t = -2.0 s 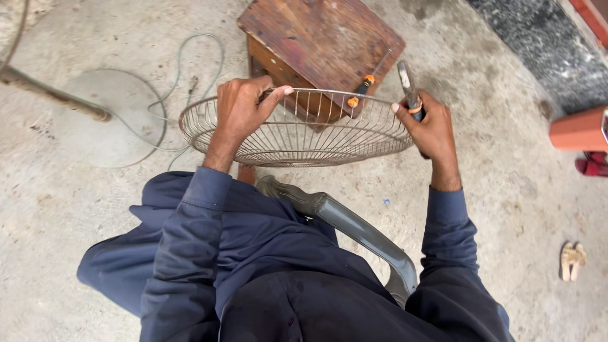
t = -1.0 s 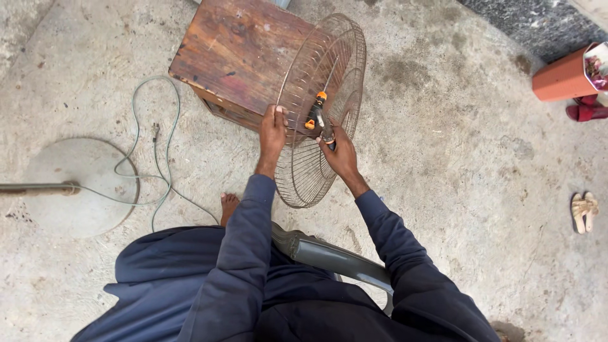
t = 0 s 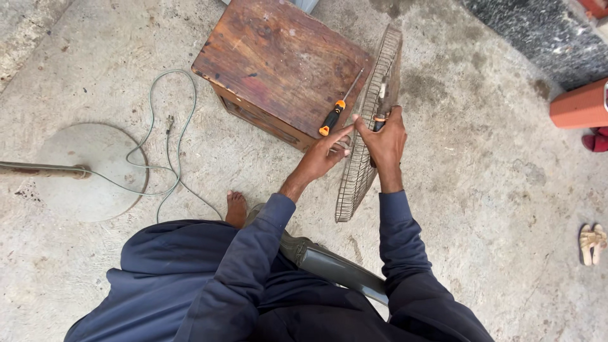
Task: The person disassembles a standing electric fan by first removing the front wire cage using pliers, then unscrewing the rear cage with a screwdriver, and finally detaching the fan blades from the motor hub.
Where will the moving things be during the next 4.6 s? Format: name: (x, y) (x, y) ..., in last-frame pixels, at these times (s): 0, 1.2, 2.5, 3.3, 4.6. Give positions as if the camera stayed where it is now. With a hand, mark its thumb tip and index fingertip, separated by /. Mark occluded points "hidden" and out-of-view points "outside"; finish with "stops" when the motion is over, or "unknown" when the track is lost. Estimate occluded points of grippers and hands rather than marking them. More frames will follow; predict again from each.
round wire front fan cage: (371, 123) (340, 109) (328, 126) stops
pliers with dark handles: (381, 106) (331, 87) (316, 85) (261, 66) (205, 135)
orange and black screwdriver: (340, 105) (282, 78) (293, 75) (293, 75) outside
left hand: (346, 151)/(350, 124) (278, 105)/(267, 90) (273, 121)/(258, 115) (248, 143)/(228, 118) outside
right hand: (355, 116)/(384, 111) (318, 100)/(337, 98) (308, 98)/(322, 91) (258, 54)/(283, 26) outside

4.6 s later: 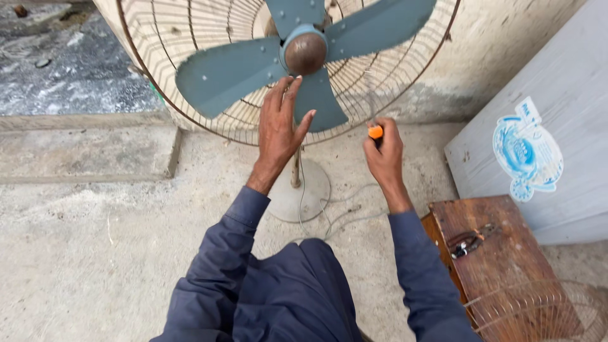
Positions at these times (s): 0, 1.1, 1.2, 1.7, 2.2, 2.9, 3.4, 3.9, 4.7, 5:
orange and black screwdriver: (375, 128) (322, 120) (323, 124) (348, 121) (308, 139) (282, 141) (275, 164) (277, 174) (282, 171) (277, 154)
standing fan with rear wire cage: (299, 43) (298, 56) (298, 60) (296, 54) (294, 58) (294, 54) (300, 55) (298, 51) (297, 51) (292, 41)
blue-grey fan blades: (305, 52) (276, 64) (279, 69) (276, 65) (260, 56) (248, 46) (249, 46) (245, 47) (250, 45) (253, 40)
left hand: (313, 113)/(297, 80) (291, 89)/(278, 39) (289, 88)/(279, 41) (290, 84)/(270, 39) (271, 77)/(258, 29) (251, 65)/(239, 23) (253, 63)/(236, 24) (243, 52)/(229, 28) (255, 54)/(235, 23) (258, 56)/(238, 21)
right hand: (371, 134)/(376, 120) (312, 121)/(321, 104) (310, 122)/(320, 105) (336, 122)/(346, 113) (302, 139)/(309, 127) (271, 138)/(289, 116) (260, 161)/(268, 147) (264, 170)/(269, 160) (270, 170)/(278, 158) (276, 155)/(274, 141)

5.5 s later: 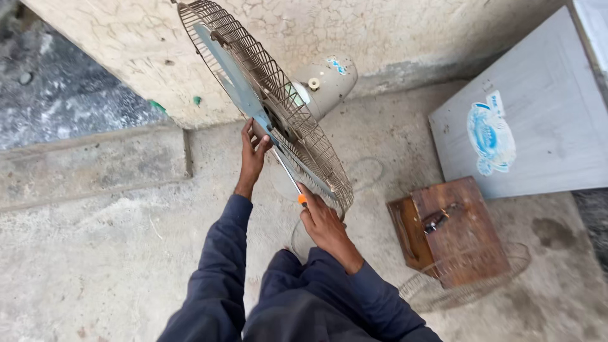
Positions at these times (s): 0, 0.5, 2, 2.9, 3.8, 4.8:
orange and black screwdriver: (301, 198) (305, 183) (315, 146) (318, 151) (318, 151) (317, 144)
standing fan with rear wire cage: (285, 109) (287, 126) (293, 136) (296, 126) (297, 131) (299, 133)
blue-grey fan blades: (263, 126) (267, 140) (289, 155) (293, 143) (294, 149) (296, 150)
left hand: (267, 137)/(252, 118) (271, 146)/(254, 130) (239, 149)/(231, 145) (270, 150)/(272, 140) (274, 154)/(274, 144) (276, 154)/(273, 149)
right hand: (304, 210)/(303, 181) (311, 203)/(315, 183) (320, 162)/(342, 147) (318, 162)/(337, 151) (320, 159)/(339, 153) (315, 149)/(332, 143)

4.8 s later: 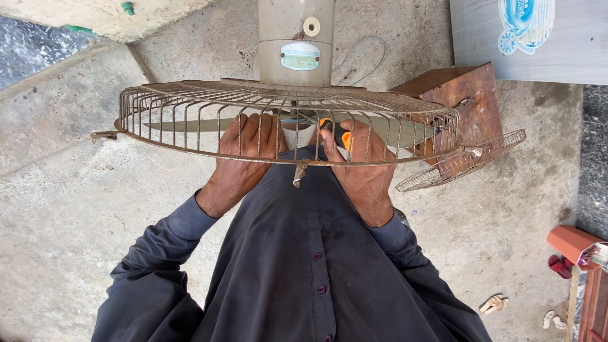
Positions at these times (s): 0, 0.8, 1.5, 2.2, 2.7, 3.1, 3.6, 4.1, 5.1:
orange and black screwdriver: (326, 125) (333, 134) (319, 116) (316, 126) (328, 124) (327, 125) (326, 121) (326, 121) (343, 142)
left hand: (270, 132)/(266, 125) (274, 129)/(269, 128) (278, 131)/(270, 124) (270, 126)/(268, 121) (273, 132)/(272, 120) (274, 130)/(274, 119) (274, 128)/(272, 121) (276, 128)/(274, 120) (278, 135)/(278, 128)
right hand: (324, 132)/(347, 124) (335, 122)/(326, 122) (317, 127)/(343, 110) (314, 125)/(319, 117) (357, 120)/(347, 128) (365, 127)/(351, 142) (363, 121)/(346, 140) (365, 121)/(347, 138) (342, 120)/(336, 137)

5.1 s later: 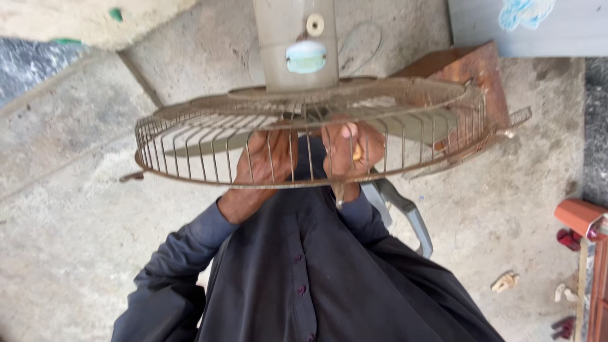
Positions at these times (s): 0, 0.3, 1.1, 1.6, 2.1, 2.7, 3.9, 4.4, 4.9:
orange and black screwdriver: (348, 145) (354, 142) (343, 136) (338, 121) (308, 131) (295, 153) stops
standing fan with rear wire cage: (304, 103) (300, 105) (302, 102) (297, 104) (290, 78) (292, 68) (299, 71) stops
blue-grey fan blades: (306, 123) (305, 123) (304, 123) (300, 121) (294, 110) (293, 104) (299, 106) stops
left hand: (281, 141)/(280, 135) (279, 141)/(280, 128) (281, 149)/(285, 130) (269, 135)/(271, 119) (266, 129)/(265, 128) (267, 125)/(265, 123) stops
right hand: (346, 124)/(340, 140) (358, 127)/(350, 141) (332, 127)/(331, 139) (328, 123)/(321, 124) (303, 125)/(341, 105) (302, 142)/(319, 112) (320, 143)/(327, 114) (318, 148)/(329, 117) (310, 142)/(333, 116)

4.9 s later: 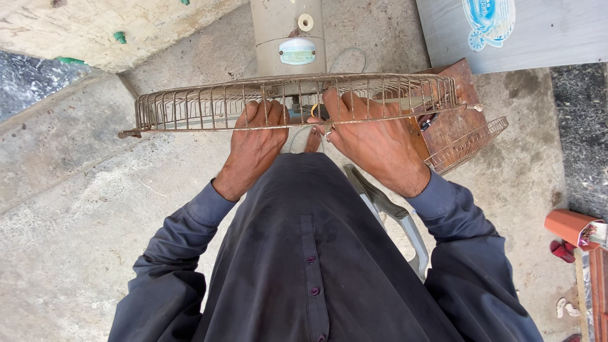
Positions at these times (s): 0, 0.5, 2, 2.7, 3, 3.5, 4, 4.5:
orange and black screwdriver: (315, 110) (353, 159) (493, 144) (495, 185) stops
standing fan with rear wire cage: (294, 84) (298, 81) (380, 175) stops
blue-grey fan blades: (296, 114) (294, 108) (348, 123) (348, 123) (348, 123) (348, 123) outside outside
left hand: (272, 124)/(271, 119) (303, 144)/(312, 124) (425, 152)/(443, 143) (445, 158)/(464, 144) (477, 172)/(501, 158) (402, 150)/(413, 147) (284, 61)/(229, 48) (307, 53)/(259, 17)
right hand: (315, 126)/(335, 100) (355, 175)/(371, 155) (438, 146)/(439, 148) (467, 148)/(473, 143) (513, 171)/(533, 158) (423, 168)/(459, 142) (320, 70)/(360, 42) (328, 56)/outside

